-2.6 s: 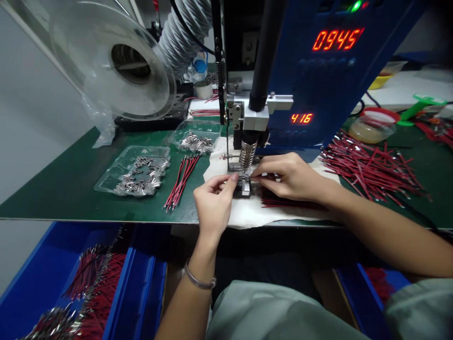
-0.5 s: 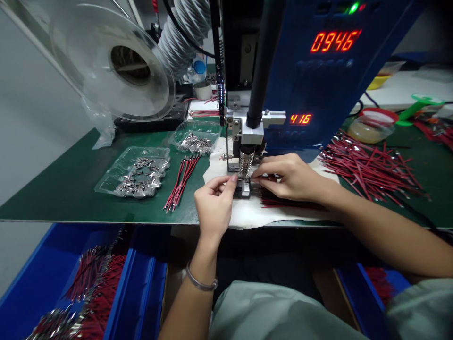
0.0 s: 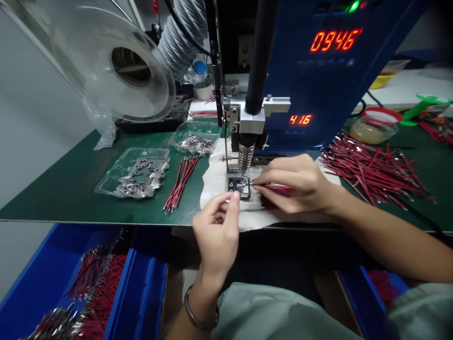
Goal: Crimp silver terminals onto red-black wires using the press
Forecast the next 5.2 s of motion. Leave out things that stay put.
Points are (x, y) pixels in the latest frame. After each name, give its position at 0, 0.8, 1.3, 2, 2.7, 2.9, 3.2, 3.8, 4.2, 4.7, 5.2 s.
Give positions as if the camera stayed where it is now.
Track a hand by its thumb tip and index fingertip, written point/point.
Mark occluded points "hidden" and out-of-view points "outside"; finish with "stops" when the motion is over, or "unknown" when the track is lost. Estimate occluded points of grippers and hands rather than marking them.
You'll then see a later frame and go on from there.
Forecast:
red-black wire pair: (256, 186) (174, 165) hidden hidden hidden hidden hidden hidden hidden hidden hidden
red-black wire pair: hidden hidden hidden (268, 184) (256, 179) stops
silver terminal: hidden hidden hidden hidden (222, 161) (238, 170) (238, 175) (243, 177) stops
left hand: (241, 198)/(238, 196) (175, 174)/(170, 174) (152, 167)/(143, 168) (153, 185)/(148, 183) (223, 164)/(221, 163) (237, 170)/(234, 172) (238, 175)/(236, 175) (241, 176)/(236, 175) (241, 175)/(234, 180) stops
right hand: (262, 191)/(258, 190) (269, 177)/(268, 178) (270, 187)/(266, 189) (271, 187)/(265, 191) (256, 182)/(248, 182) (256, 182)/(251, 181) (256, 182)/(251, 183) (255, 179)/(254, 181) stops

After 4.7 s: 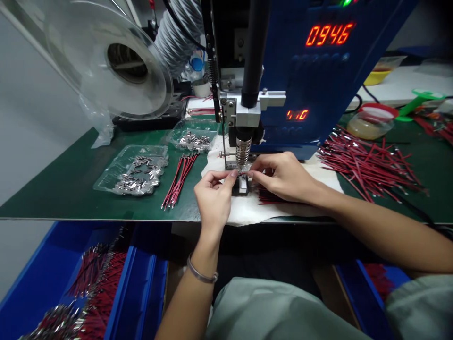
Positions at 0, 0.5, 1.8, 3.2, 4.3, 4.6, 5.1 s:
left hand: (238, 171)/(232, 176) (237, 171)/(232, 177) (238, 172)/(232, 176) (233, 170)/(233, 176) (229, 170)/(234, 178) stops

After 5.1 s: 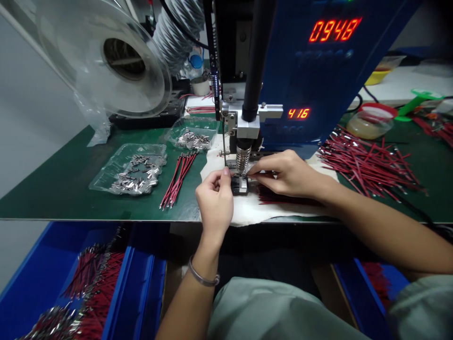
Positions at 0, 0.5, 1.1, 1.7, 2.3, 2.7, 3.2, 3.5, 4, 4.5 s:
red-black wire pair: (256, 175) (256, 175) (235, 185) (178, 169) hidden hidden hidden hidden hidden hidden
red-black wire pair: hidden hidden hidden hidden (266, 177) (254, 172) (251, 174) stops
silver terminal: (234, 174) (231, 174) (216, 174) hidden hidden hidden hidden hidden hidden hidden
silver terminal: hidden hidden hidden hidden hidden hidden (139, 169) (202, 169) (208, 180) (214, 177)
left hand: (229, 169)/(234, 176) (224, 170)/(230, 177) (247, 193)/(250, 199) (174, 165)/(171, 173) (150, 178)/(139, 178) (151, 173)/(139, 178) (142, 170)/(137, 170) (196, 168)/(196, 168) (203, 176)/(199, 177) (211, 179)/(211, 178)
right hand: (256, 178)/(249, 180) (255, 177)/(250, 179) (257, 194)/(253, 191) (274, 181)/(267, 184) (268, 178)/(264, 180) (254, 175)/(249, 175) (252, 180)/(249, 180) (252, 181)/(247, 180) (253, 181)/(249, 181) (254, 177)/(246, 176)

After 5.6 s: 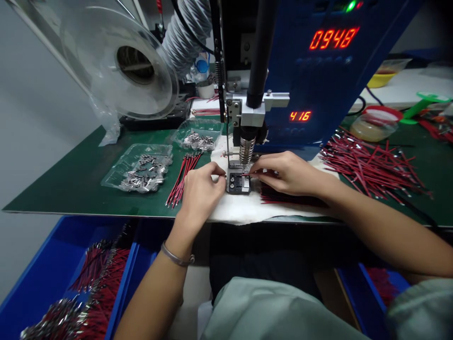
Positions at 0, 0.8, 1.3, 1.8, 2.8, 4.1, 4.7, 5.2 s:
silver terminal: (224, 176) (219, 177) (235, 166) (241, 169) stops
left hand: (218, 177)/(222, 175) (218, 177)/(216, 178) (235, 167)/(234, 167) (238, 173)/(240, 166) (241, 170)/(235, 171) (240, 172)/(236, 175) stops

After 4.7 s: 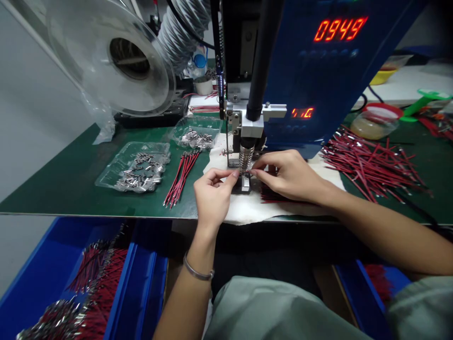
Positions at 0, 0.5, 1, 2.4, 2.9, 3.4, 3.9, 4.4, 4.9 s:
red-black wire pair: (254, 172) (254, 171) (253, 171) (359, 149) hidden hidden hidden hidden hidden
silver terminal: (241, 173) (241, 172) (242, 171) (187, 135) hidden hidden hidden hidden hidden
left hand: (240, 172)/(235, 175) (239, 171)/(236, 175) (239, 172)/(235, 174) (185, 142)/(186, 137) (184, 142)/(183, 140) (195, 165)/(186, 168) (191, 167)/(184, 170) (154, 164)/(143, 168) (155, 173)/(151, 174)
right hand: (256, 172)/(253, 175) (256, 172)/(253, 174) (256, 173)/(252, 174) (361, 149)/(365, 145) unknown

